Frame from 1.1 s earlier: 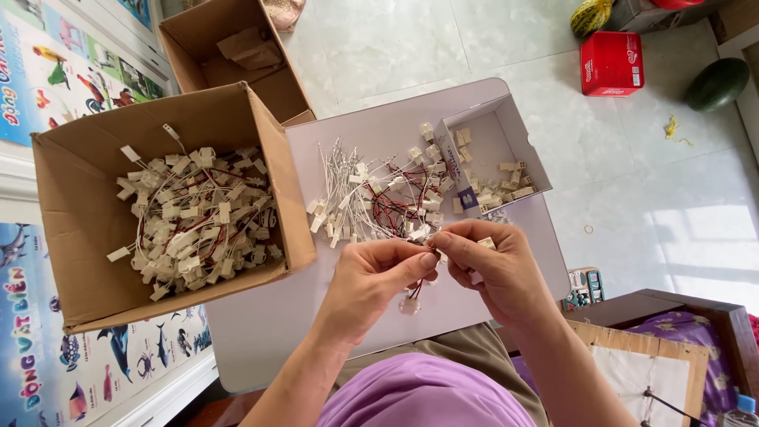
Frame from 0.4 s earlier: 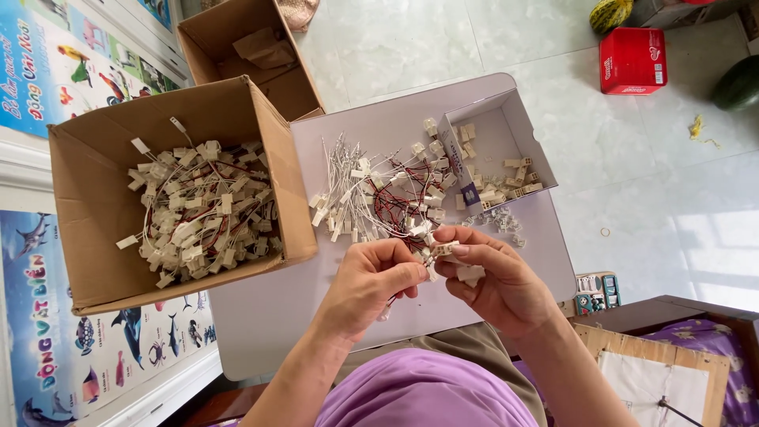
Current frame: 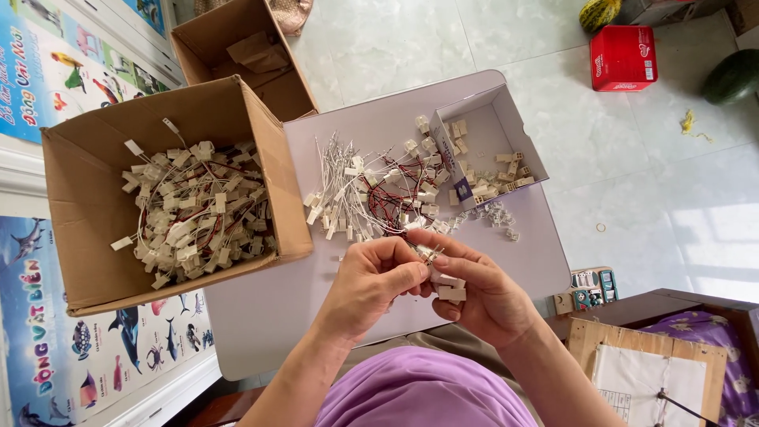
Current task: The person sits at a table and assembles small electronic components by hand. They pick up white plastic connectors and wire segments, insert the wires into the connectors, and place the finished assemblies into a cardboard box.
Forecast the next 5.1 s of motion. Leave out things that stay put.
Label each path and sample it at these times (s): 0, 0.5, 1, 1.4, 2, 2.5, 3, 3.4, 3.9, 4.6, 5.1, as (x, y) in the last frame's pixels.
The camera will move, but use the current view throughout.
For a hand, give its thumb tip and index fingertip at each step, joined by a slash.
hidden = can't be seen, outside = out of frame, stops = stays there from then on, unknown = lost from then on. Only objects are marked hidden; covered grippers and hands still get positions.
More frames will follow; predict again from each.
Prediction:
red and black wire with white plug: hidden hidden hidden hidden (441, 267) (390, 299) (399, 309) hidden hidden (444, 281) (469, 312)
cream plastic connector block: (427, 253) (432, 254) (415, 254) (419, 253) (463, 237) (401, 259) (412, 260) stops
cream plastic connector block: (451, 291) (462, 277) (452, 281) (453, 282) (492, 259) (468, 275) (446, 291) (452, 284) hidden hidden (449, 276)
left hand: (423, 267)/(420, 274) (414, 277)/(409, 286) (414, 268)/(412, 280) (419, 266)/(420, 276) (348, 262)/(343, 260) (391, 261)/(390, 249) (397, 271)/(402, 253) (409, 274)/(406, 259) (411, 271)/(405, 256) (403, 224)/(400, 227) (386, 250)/(394, 243)
right hand: (445, 261)/(423, 240) (451, 238)/(430, 237) (430, 255)/(418, 247) (437, 254)/(425, 244) (470, 226)/(462, 230) (404, 264)/(401, 276) (417, 261)/(407, 265) (427, 251)/(430, 257) (426, 250)/(431, 257) (451, 237)/(450, 244) (426, 252)/(414, 270)

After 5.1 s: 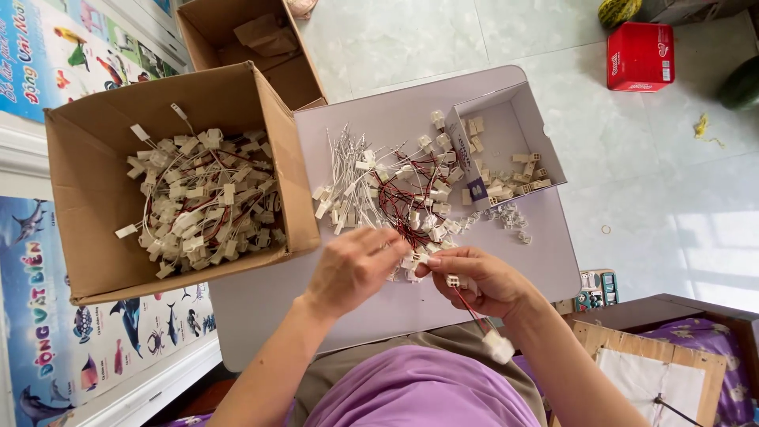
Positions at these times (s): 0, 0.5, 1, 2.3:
red and black wire with white plug: (478, 320) (430, 323) (416, 349) (444, 295)
cream plastic connector block: (422, 259) (419, 266) (397, 292) (447, 253)
cream plastic connector block: (459, 282) (438, 298) (421, 326) (468, 269)
white wire with flat white plug: (382, 228) (409, 218) (381, 243) (396, 324)
left hand: (397, 254)/(406, 248) (410, 252)/(412, 251) (384, 211)/(396, 212) (431, 263)/(441, 266)
right hand: (437, 257)/(423, 274) (421, 271)/(409, 278) (400, 300)/(389, 305) (459, 240)/(449, 240)

